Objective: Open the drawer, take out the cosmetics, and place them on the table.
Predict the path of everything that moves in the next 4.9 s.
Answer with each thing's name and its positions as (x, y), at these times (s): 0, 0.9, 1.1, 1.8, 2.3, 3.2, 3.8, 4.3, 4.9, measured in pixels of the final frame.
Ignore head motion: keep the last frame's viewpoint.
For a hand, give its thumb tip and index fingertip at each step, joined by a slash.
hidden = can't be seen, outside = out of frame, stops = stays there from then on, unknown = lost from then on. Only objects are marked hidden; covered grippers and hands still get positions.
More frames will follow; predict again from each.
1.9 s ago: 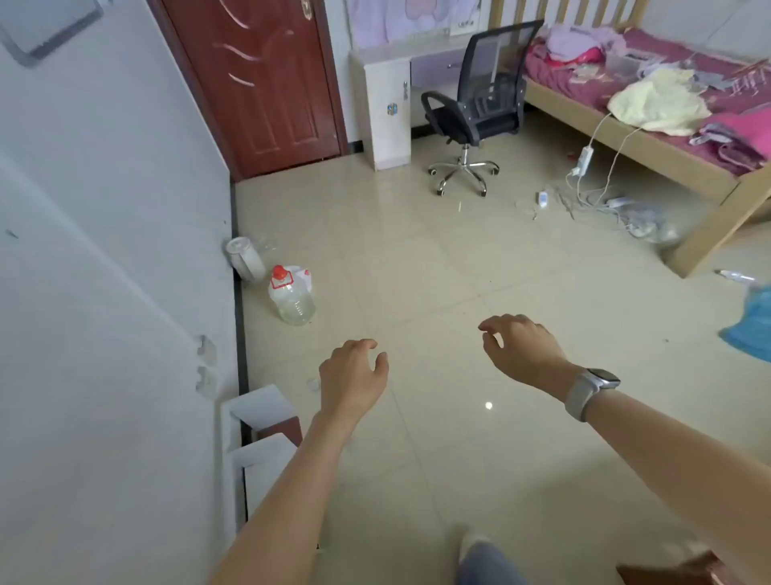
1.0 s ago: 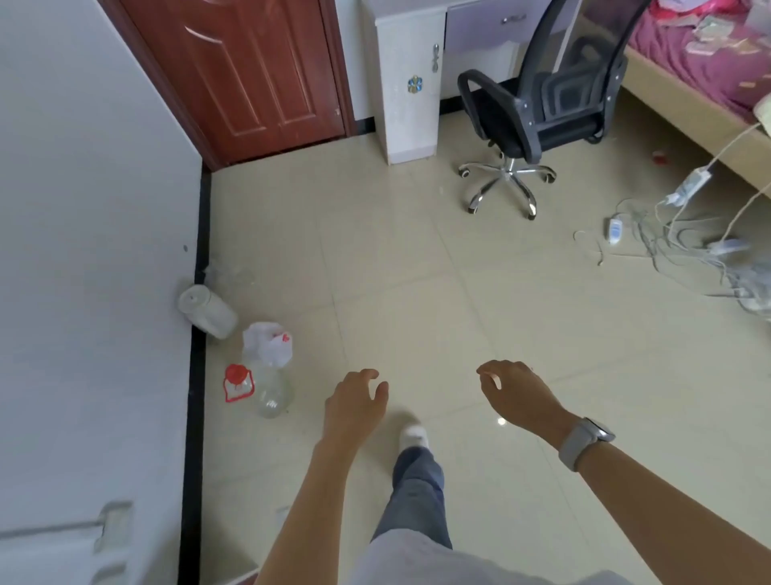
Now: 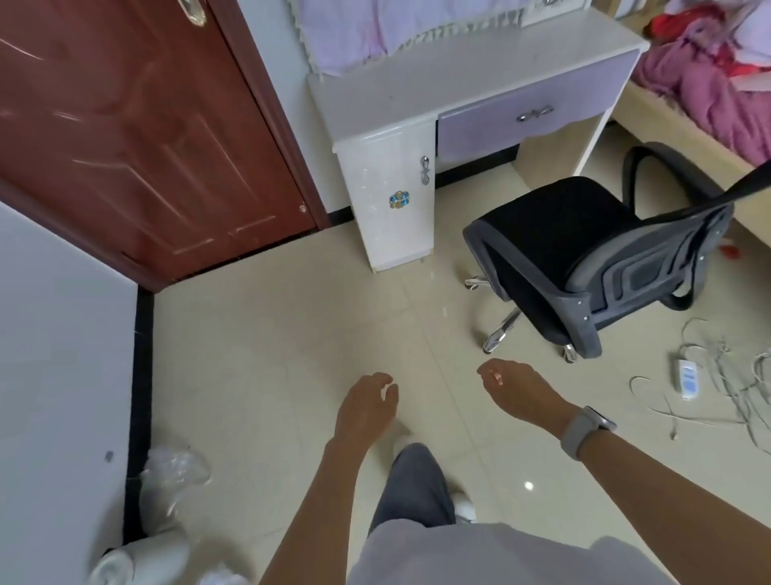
left hand: (392, 384)/(391, 378) (437, 95)/(440, 94) (469, 78)/(469, 87) (503, 85)/(512, 80) (505, 82)/(512, 78) (505, 81)/(511, 79) (501, 82)/(507, 81) (500, 85)/(507, 81) (501, 133)/(500, 116)
right hand: (487, 373)/(479, 376) (483, 121)/(478, 128) (511, 110)/(510, 114) (526, 115)/(535, 118) (533, 122)/(539, 119) (543, 120)/(544, 120) (525, 124)/(529, 120) (517, 129)/(526, 124) (540, 113)/(544, 111)

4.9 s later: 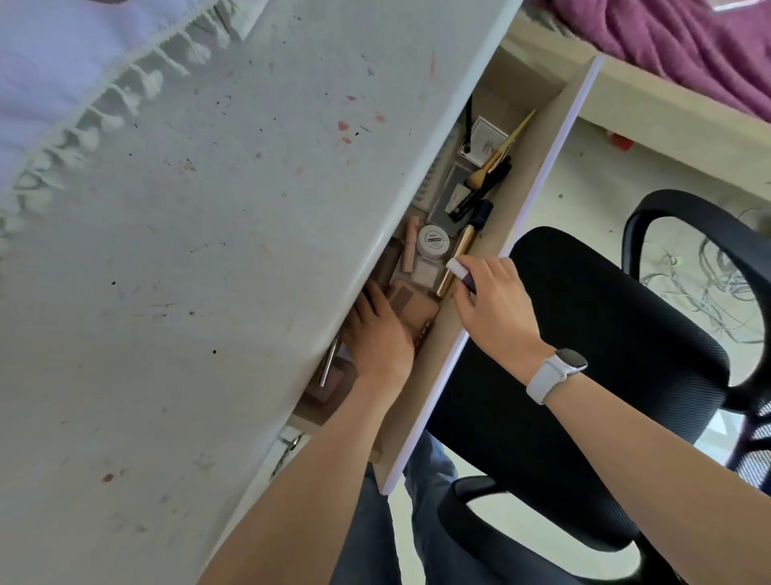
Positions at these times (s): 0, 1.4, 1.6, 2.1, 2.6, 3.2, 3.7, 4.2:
small navy bottle with white cap: (463, 275) (212, 269) (154, 253) (142, 250) stops
foundation bottle with black cap: (385, 265) (150, 310) (114, 297) (117, 272) stops
peach-brown eyeshadow palette: (413, 308) (413, 308) (413, 308) (401, 317) (390, 326) (417, 307) (419, 304) (370, 280)
dark red lip gloss tube: hidden hidden hidden hidden (406, 358) (407, 354) (409, 351) (338, 342)
left hand: (395, 320)/(363, 280) (91, 267)/(71, 251) (49, 251)/(42, 246) (154, 302)/(124, 275) (391, 380)/(376, 344) (400, 358)/(398, 349) (408, 362)/(406, 354) (341, 354)/(351, 345)
right hand: (461, 282)/(460, 262) (225, 277)/(203, 245) (158, 255)/(153, 233) (311, 271)/(299, 258) (397, 314)/(382, 285) (429, 300)/(419, 282) (429, 297)/(425, 282) (392, 272)/(382, 263)

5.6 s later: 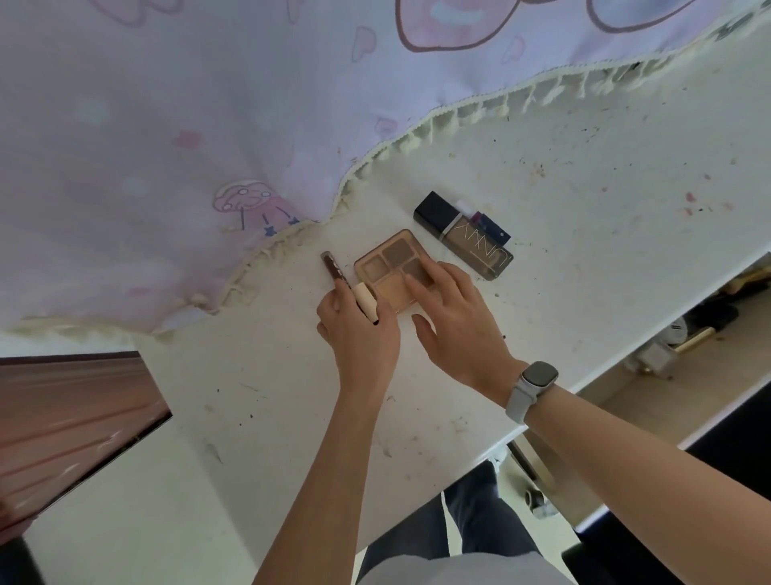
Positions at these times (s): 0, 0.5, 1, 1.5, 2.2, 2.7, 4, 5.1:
dark red lip gloss tube: (336, 273) (335, 326) stops
beige concealer tube with black cap: (367, 303) (377, 324) stops
square compact with white label: (577, 390) (577, 390) (577, 390) (580, 395) (564, 399) (627, 432) (290, 392) (296, 377)
slim silver makeup pen: (531, 372) (531, 372) (531, 372) (531, 372) (550, 376) (593, 401) (248, 362) (289, 311)
small clear square compact: (662, 359) (662, 359) (662, 359) (662, 356) (661, 355) (694, 377) hidden (314, 318)
left hand: (378, 297)/(337, 273) (461, 336)/(450, 298) (587, 434)/(594, 400) (559, 417)/(570, 399) (551, 432)/(562, 409) (613, 457)/(623, 415) (298, 388)/(254, 330) (337, 368)/(259, 314)
right hand: (417, 321)/(410, 282) (556, 371)/(531, 351) (663, 417)/(657, 405) (656, 380)/(644, 352) (642, 375)/(633, 352) (675, 379)/(678, 344) (300, 330)/(251, 307) (334, 327)/(286, 290)

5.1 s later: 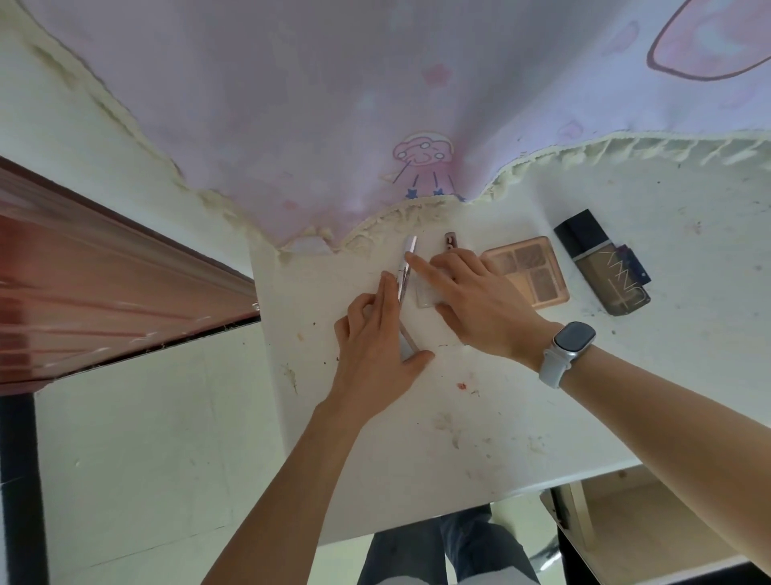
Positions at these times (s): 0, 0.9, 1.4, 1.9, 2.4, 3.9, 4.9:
square compact with white label: (398, 338) (392, 319) stops
small clear square compact: (428, 289) (436, 289) (448, 288) stops
round white jar: (757, 432) (757, 432) (757, 432) (757, 432) (743, 430) outside (766, 325)
pink lip balm tube: (753, 412) (753, 412) (753, 412) (753, 412) (753, 412) (745, 422) (738, 237)
clear eyeshadow palette: (726, 431) (726, 431) (726, 431) (726, 431) (715, 429) (727, 442) (706, 284)
left hand: (435, 345)/(385, 266) (408, 344)/(382, 282) (508, 372)/(501, 320) (756, 522)/outside (707, 462)/(699, 439) (718, 438)/(716, 411) (734, 242)/(712, 235)
right hand: (440, 305)/(413, 253) (471, 314)/(445, 289) (627, 396)/(596, 382) outside (746, 443)/(756, 411) outside (760, 335)/outside

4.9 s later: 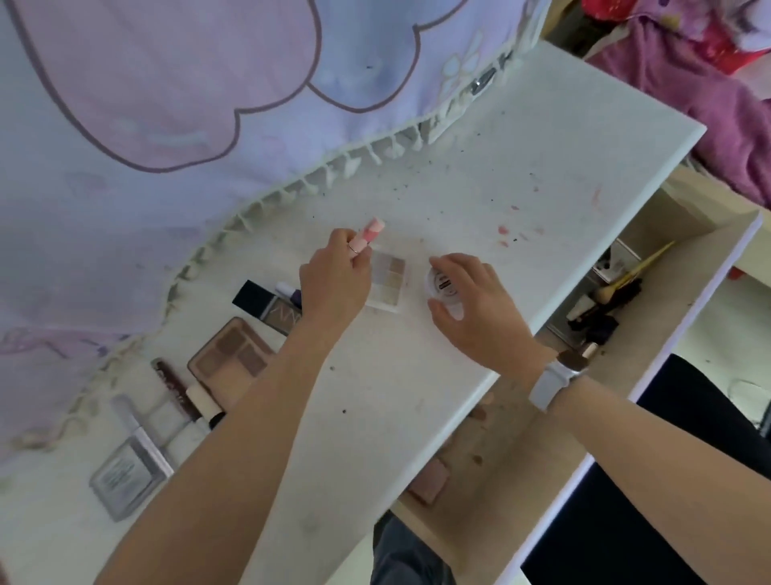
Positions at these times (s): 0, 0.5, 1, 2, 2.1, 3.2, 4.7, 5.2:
round white jar: (443, 286) (389, 253) (392, 259) stops
pink lip balm tube: (365, 236) (332, 211) (332, 274) (328, 293) stops
clear eyeshadow palette: (383, 280) (350, 249) stops
gold mascara tube: hidden hidden hidden (587, 363) (581, 363) (569, 373) (390, 224) (389, 227)
black makeup pencil: (607, 306) (607, 306) (607, 306) (607, 306) (606, 308) (608, 322) (422, 191) (418, 175)
thin black makeup pencil: hidden hidden hidden hidden hidden (586, 340) hidden (418, 192)
left hand: (364, 242)/(358, 241) (325, 218)/(325, 218) (330, 271)/(345, 257) (575, 386)/(574, 366) (565, 384)/(569, 368) (565, 379)/(564, 364) (367, 194)/(367, 181) (362, 212)/(368, 193)
right hand: (433, 302)/(435, 261) (380, 276)/(391, 236) (387, 275)/(402, 243) (622, 332)/(607, 321) (612, 329)/(595, 314) (603, 332)/(590, 320) (406, 175)/(432, 201) (401, 189)/(418, 177)

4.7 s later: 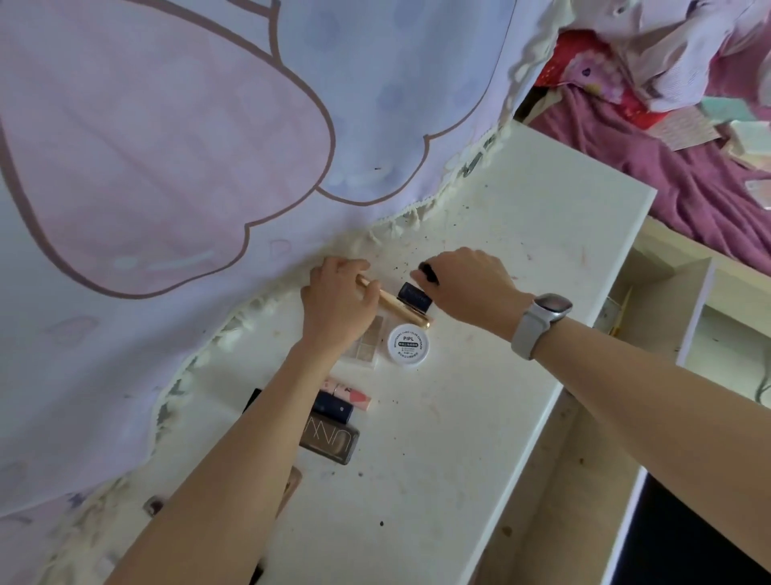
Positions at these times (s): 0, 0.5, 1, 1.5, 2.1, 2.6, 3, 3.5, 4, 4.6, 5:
black makeup pencil: (429, 273) (416, 251) (420, 281) stops
thin black makeup pencil: hidden (422, 270) (458, 331) stops
flat grey case with white label: (589, 357) (589, 357) (589, 357) (589, 357) (577, 352) (583, 368) (631, 396) (506, 253) (468, 260) (455, 260) (455, 260)
black eyeliner pencil: (602, 301) (602, 301) (602, 301) (602, 301) (590, 287) (610, 302) (693, 337) (564, 255) (487, 240) stops
left hand: (372, 278)/(367, 261) (369, 297)/(370, 274) (375, 301)/(380, 280) (631, 386)/(633, 365) (584, 377)/(562, 351) (585, 381)/(568, 365) (628, 397)/(620, 381) (515, 259)/(485, 215) (454, 256)/(429, 239) (538, 293)/(531, 276) (606, 356)/(616, 326)
right hand: (415, 261)/(441, 283) (403, 268)/(416, 252) (465, 291)/(439, 281) (651, 355)/(629, 344) (600, 314)/(597, 311) (636, 325)/(623, 324) (731, 330)/(707, 326) (605, 274)/(599, 265) (528, 262)/(512, 247) (618, 296)/(603, 285) (666, 321)/(648, 316)

